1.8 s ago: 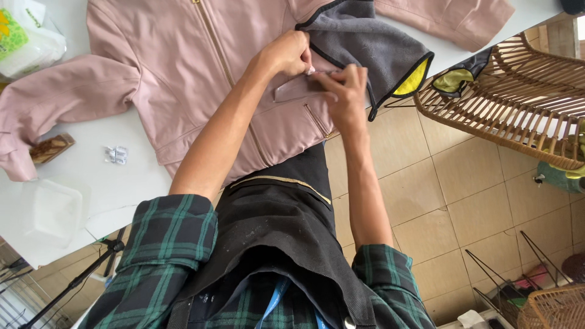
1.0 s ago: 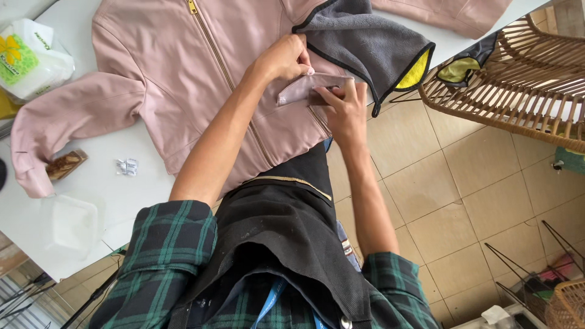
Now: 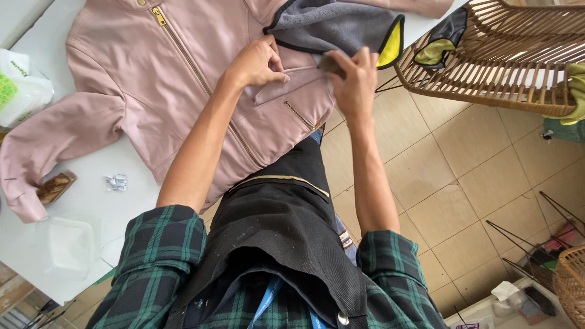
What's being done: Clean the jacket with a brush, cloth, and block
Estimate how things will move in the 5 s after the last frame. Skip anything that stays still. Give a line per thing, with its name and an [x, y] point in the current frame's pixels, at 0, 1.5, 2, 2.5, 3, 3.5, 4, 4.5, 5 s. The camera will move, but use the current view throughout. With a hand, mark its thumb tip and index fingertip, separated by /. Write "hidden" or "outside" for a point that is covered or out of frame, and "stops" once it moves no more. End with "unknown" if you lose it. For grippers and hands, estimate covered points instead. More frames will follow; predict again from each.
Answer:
wooden brush with black bristles: [335, 64] [255, 115] [226, 128] [143, 214] stops
grey and yellow cloth: [340, 29] [340, 29] [340, 29] [340, 29] [329, 28] [282, 80] [283, 75] [306, 61] [323, 61]
left hand: [290, 81]/[284, 75] [275, 72]/[273, 79] [238, 146]/[222, 119] [151, 210]/[135, 218] [227, 132]/[204, 121] [216, 104]/[221, 93] [233, 122]/[219, 111] [231, 119]/[226, 111] [230, 121]/[231, 114]
right hand: [327, 70]/[331, 50] [257, 117]/[238, 109] [234, 123]/[228, 112] [180, 197]/[174, 187] [311, 68]/[319, 25] [263, 119]/[254, 100] [246, 107]/[246, 99] [292, 97]/[281, 83] [311, 77]/[303, 76]

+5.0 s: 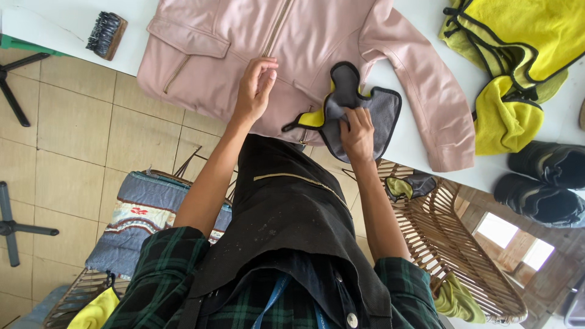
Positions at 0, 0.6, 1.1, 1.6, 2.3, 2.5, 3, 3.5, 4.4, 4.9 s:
pink leather jacket: [279, 32] [279, 32] [279, 32] [279, 32] [279, 32] [279, 22] [282, 20] [288, 1] outside outside
grey and yellow cloth: [358, 117] [382, 123] [370, 114] [411, 116] [424, 48] [424, 48] [424, 48] [424, 48] [424, 48] [428, 53]
left hand: [273, 72]/[278, 68] [313, 119]/[319, 86] [338, 74]/[322, 91] [287, 79]/[277, 52] [275, 20]/outside outside outside outside [313, 90]/[310, 42] [304, 95]/[302, 68]
right hand: [346, 116]/[343, 110] [401, 124]/[396, 122] [371, 127]/[372, 124] [422, 116]/[449, 98] [363, 25]/[382, 15] outside outside outside [361, 49]/[369, 57] [395, 99]/[396, 74]

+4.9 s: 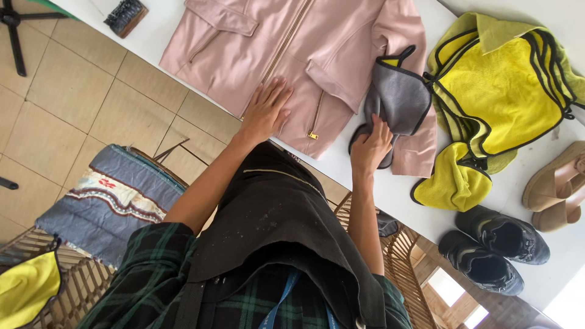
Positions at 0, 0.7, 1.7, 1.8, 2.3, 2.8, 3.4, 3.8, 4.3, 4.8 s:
wooden brush with black bristles: [126, 16] [126, 16] outside outside outside outside outside outside [305, 93] [295, 107]
grey and yellow cloth: [398, 105] [217, 88] outside outside outside stops
left hand: [289, 113]/[293, 90] [215, 87]/[225, 78] outside outside [161, 19]/[158, 6] [147, 12]/[147, 0] outside outside [247, 92]/[255, 79] [263, 137]/[277, 78]
right hand: [367, 137]/[372, 117] [232, 75]/[232, 84] outside outside outside outside outside outside [320, 92]/[314, 89] [294, 100]/[301, 95]

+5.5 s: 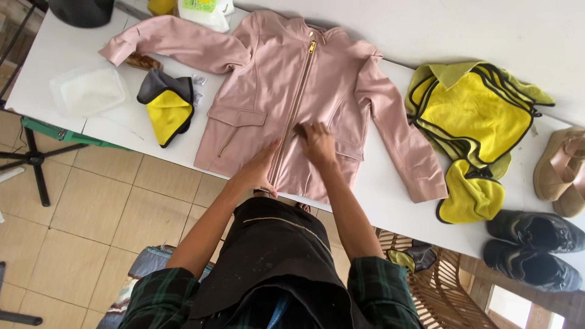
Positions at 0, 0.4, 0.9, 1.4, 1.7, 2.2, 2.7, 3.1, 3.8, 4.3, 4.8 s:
wooden brush with black bristles: [303, 132] [324, 146] [317, 185] [326, 191] [287, 179] [300, 125] [301, 147] [329, 195] [336, 198] [350, 189] [347, 171]
left hand: [277, 202]/[281, 141] [278, 201]/[283, 143] [277, 200]/[283, 143] [278, 202]/[284, 143] [273, 204]/[284, 144] [273, 203]/[280, 143] [274, 202]/[280, 142] [299, 184]/[301, 140] [336, 140]/[336, 138] [331, 131]/[329, 131] [327, 137]/[327, 136]
right hand: [298, 139]/[301, 125] [319, 151]/[324, 137] [312, 186]/[312, 178] [317, 190]/[328, 179] [278, 186]/[287, 174] [293, 129]/[304, 124] [291, 148]/[305, 145] [320, 197]/[329, 185] [332, 207]/[334, 191] [341, 194]/[351, 180] [341, 179]/[351, 166]

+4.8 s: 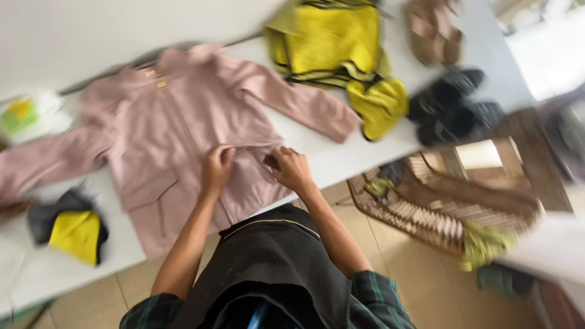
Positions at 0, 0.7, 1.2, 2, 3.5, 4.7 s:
pink leather jacket: [194, 146] [194, 139] [194, 139] [194, 139] [206, 144] [205, 142]
wooden brush with black bristles: [272, 162] [84, 241] outside outside [287, 150] [282, 146]
left hand: [233, 148]/[233, 146] [98, 252]/[81, 249] [43, 265]/[33, 266] [51, 261]/[33, 263] [262, 132]/[263, 131] [261, 130]/[261, 128]
right hand: [272, 172]/[273, 156] [75, 245]/[75, 231] [7, 272]/outside outside [285, 142]/[299, 136] [281, 151]/[274, 145]

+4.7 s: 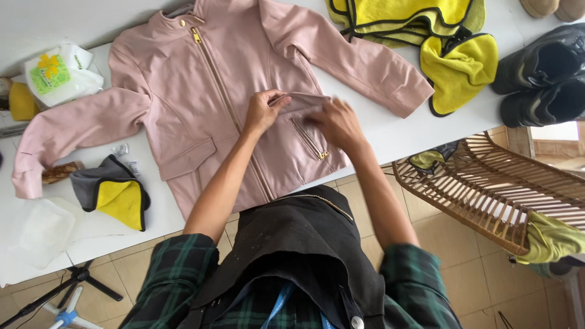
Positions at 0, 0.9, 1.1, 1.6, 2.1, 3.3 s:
wooden brush with black bristles: [315, 119] [320, 137] [347, 157] [280, 129] [252, 140] [287, 163]
left hand: [292, 98]/[291, 95] [291, 98]/[290, 96] [290, 98]/[290, 98] [281, 105]/[280, 102] [240, 126]/[248, 109] [240, 126]/[252, 110]
right hand: [315, 124]/[307, 116] [309, 139]/[320, 126] [336, 161]/[346, 151] [277, 127]/[261, 126] [254, 149]/[243, 138] [282, 168]/[277, 158]

